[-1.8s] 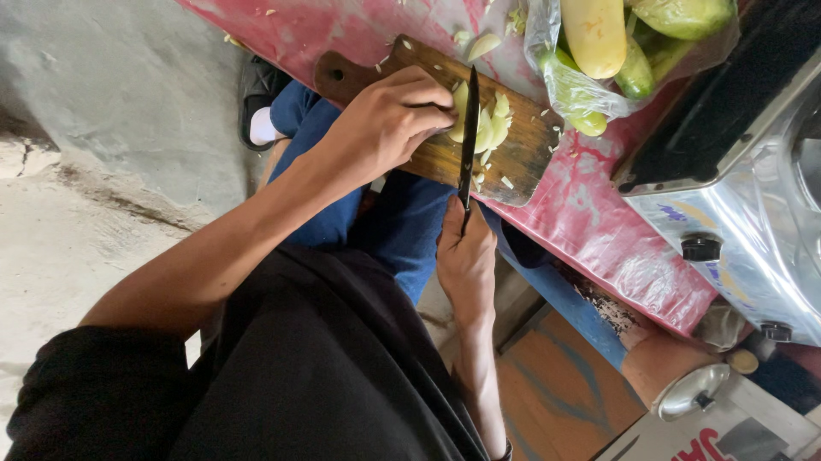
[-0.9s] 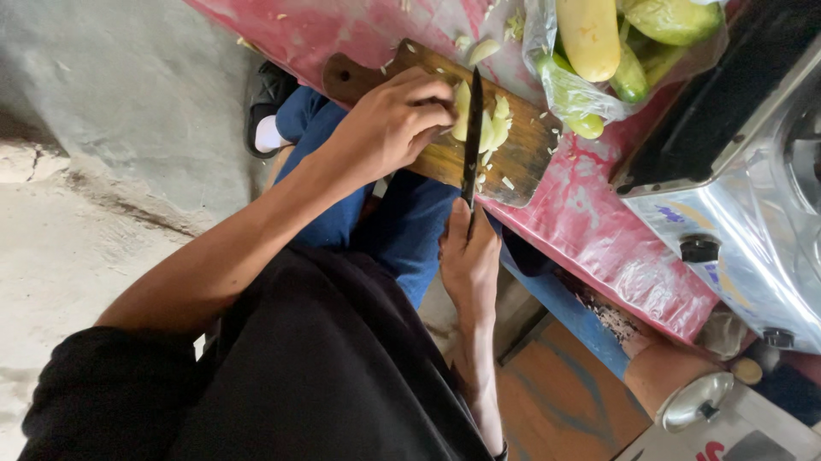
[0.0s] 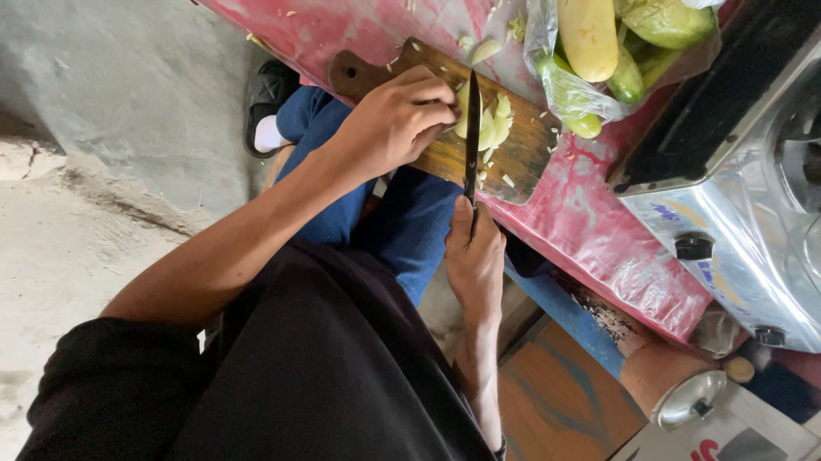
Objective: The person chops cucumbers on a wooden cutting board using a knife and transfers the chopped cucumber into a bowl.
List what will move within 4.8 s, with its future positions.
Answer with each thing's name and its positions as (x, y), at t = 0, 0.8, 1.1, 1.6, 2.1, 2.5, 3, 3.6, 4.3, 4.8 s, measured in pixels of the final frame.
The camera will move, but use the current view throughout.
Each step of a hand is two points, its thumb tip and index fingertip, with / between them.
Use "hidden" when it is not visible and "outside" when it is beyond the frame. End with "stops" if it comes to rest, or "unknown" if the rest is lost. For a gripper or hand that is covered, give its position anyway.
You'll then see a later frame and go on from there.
black kitchen knife: (472, 151) (470, 148) (468, 148) (466, 148) (465, 146) (466, 153) (471, 131) (470, 134) (466, 152) (464, 169)
sliced cucumber piece: (463, 109) (463, 109) (463, 110) (461, 109) (462, 106) (460, 105) (464, 101) (464, 109) (462, 128) (461, 129)
right hand: (463, 198)/(456, 225) (456, 196)/(456, 208) (458, 192)/(459, 195) (455, 191)/(456, 200) (452, 190)/(451, 205) (456, 194)/(458, 210) (456, 176)/(455, 188) (457, 182)/(452, 195) (451, 195)/(444, 217) (452, 213)/(443, 243)

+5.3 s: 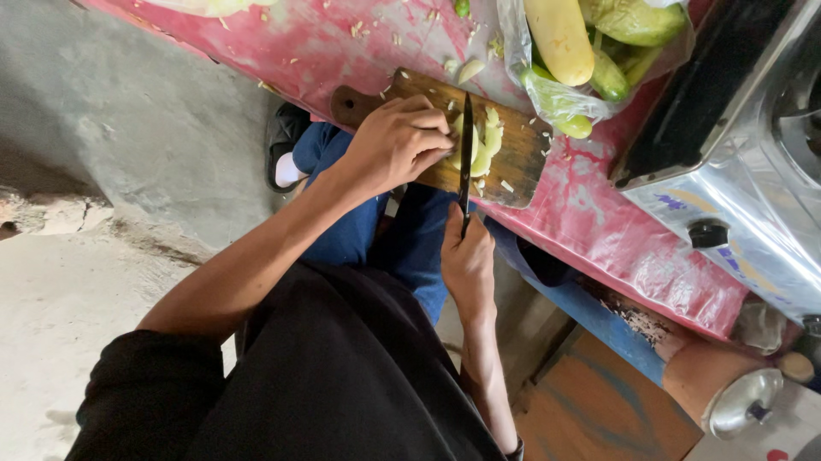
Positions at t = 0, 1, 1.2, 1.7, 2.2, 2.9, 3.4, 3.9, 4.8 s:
black kitchen knife: (466, 164) (462, 167) (460, 145) (482, 161) (500, 199) (489, 188) (505, 212) (478, 194) (489, 202)
sliced cucumber piece: (459, 141) (459, 143) (463, 145) (463, 146) (466, 138) (465, 132) (465, 127) (454, 113) (449, 100)
left hand: (446, 153)/(445, 148) (448, 151)/(445, 146) (449, 160)/(445, 152) (450, 143)/(452, 132) (447, 138)/(454, 119) (471, 157)/(474, 110) (468, 152)/(479, 131) (466, 128)/(476, 123) (472, 163)/(483, 157)
right hand: (454, 205)/(454, 234) (445, 207)/(445, 234) (444, 185)/(443, 209) (466, 202)/(448, 228) (484, 231)/(463, 251) (474, 225)/(458, 244) (489, 240)/(470, 258) (464, 224)/(458, 242) (473, 238)/(467, 256)

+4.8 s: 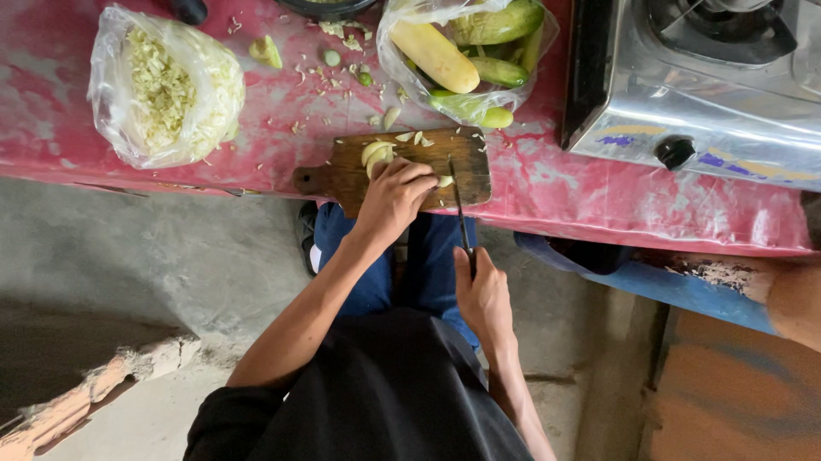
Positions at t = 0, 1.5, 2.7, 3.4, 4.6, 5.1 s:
black kitchen knife: (460, 215) (451, 197) (445, 187) (437, 188) (462, 208) (446, 198)
small cucumber strip: (439, 181) (437, 179) (433, 175) (429, 177) (429, 162) hidden
left hand: (430, 190)/(436, 182) (424, 192)/(426, 185) (422, 188)/(424, 180) (422, 190)/(422, 184) (421, 172)/(425, 162) (420, 171)/(424, 170)
right hand: (459, 252)/(467, 270) (450, 232)/(460, 250) (444, 221)/(453, 236) (436, 222)/(446, 241) (461, 239)/(462, 245) (447, 229)/(460, 247)

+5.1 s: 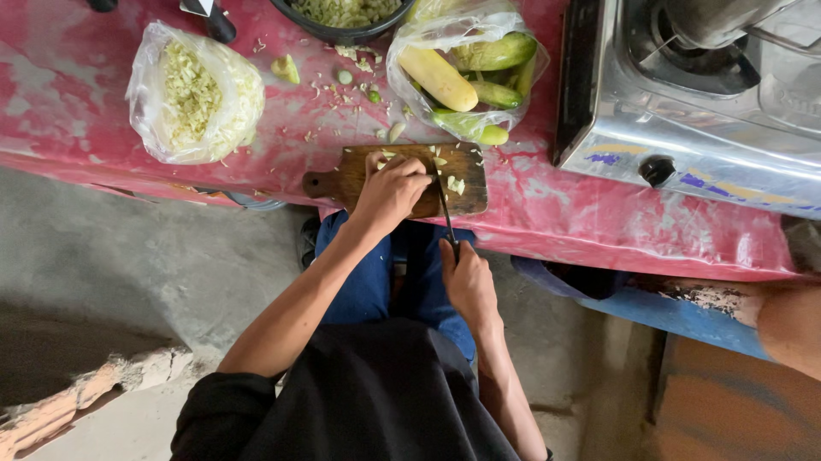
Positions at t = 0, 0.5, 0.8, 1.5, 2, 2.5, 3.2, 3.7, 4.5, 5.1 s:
black kitchen knife: (445, 213) (444, 208) (441, 194) (441, 218) (460, 214) (457, 215) (448, 202) (441, 200) (437, 195) (434, 207)
left hand: (422, 186)/(427, 185) (426, 189)/(426, 188) (426, 189)/(428, 187) (399, 206)/(399, 183) (385, 184)/(380, 181) (417, 202)/(424, 199) stops
right hand: (445, 241)/(456, 259) (442, 239)/(452, 257) (442, 224)/(448, 236) (444, 248)/(454, 267) (460, 244)/(454, 263) (456, 245)/(456, 260) (447, 236)/(454, 251) (439, 235)/(446, 245) (436, 224)/(445, 240) (433, 237)/(441, 251)

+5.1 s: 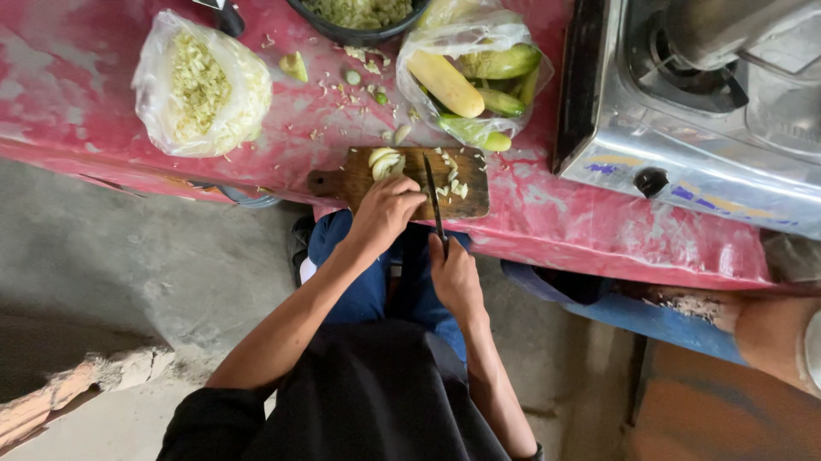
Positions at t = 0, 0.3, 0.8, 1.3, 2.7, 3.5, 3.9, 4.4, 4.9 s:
black kitchen knife: (435, 206) (434, 197) (434, 200) (452, 195) (450, 204) (450, 210) (439, 222) (438, 213) (440, 202)
left hand: (417, 203)/(420, 198) (415, 199)/(419, 194) (418, 200)/(421, 191) (414, 196)/(416, 186) (404, 201)/(408, 194) (408, 188)/(413, 191) (415, 192)/(412, 188) (416, 205)/(417, 200) (413, 205)/(417, 195)
right hand: (433, 236)/(440, 250) (435, 228)/(441, 240) (432, 229)/(435, 245) (449, 226)/(449, 239) (449, 232)/(447, 250) (448, 239)/(449, 257) (438, 259)/(447, 274) (436, 243)/(444, 257) (437, 234)/(445, 245)

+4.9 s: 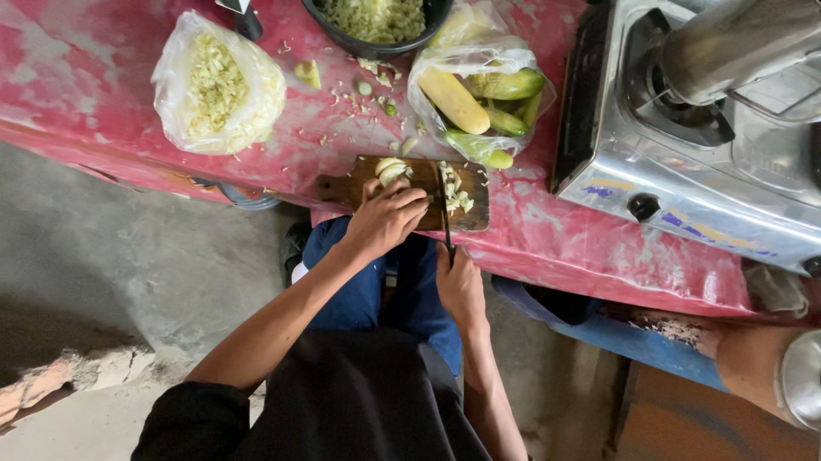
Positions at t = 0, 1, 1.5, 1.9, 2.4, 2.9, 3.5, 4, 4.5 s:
black kitchen knife: (445, 215) (438, 219) (434, 212) (435, 212) (428, 209) (433, 206) (469, 207) (467, 212) (471, 214)
left hand: (420, 216)/(425, 207) (420, 218)/(421, 211) (419, 218)/(420, 212) (417, 216)/(419, 210) (419, 220)/(423, 213) (428, 225)/(432, 216) (425, 216)/(430, 208) (413, 190)/(422, 169) (364, 244)/(366, 236)
right hand: (441, 245)/(447, 256) (432, 250)/(440, 265) (431, 240)/(436, 248) (432, 239)/(438, 252) (423, 243)/(431, 233) (426, 234)/(431, 246) (457, 240)/(455, 247) (457, 244)/(456, 259) (461, 248)/(454, 242)

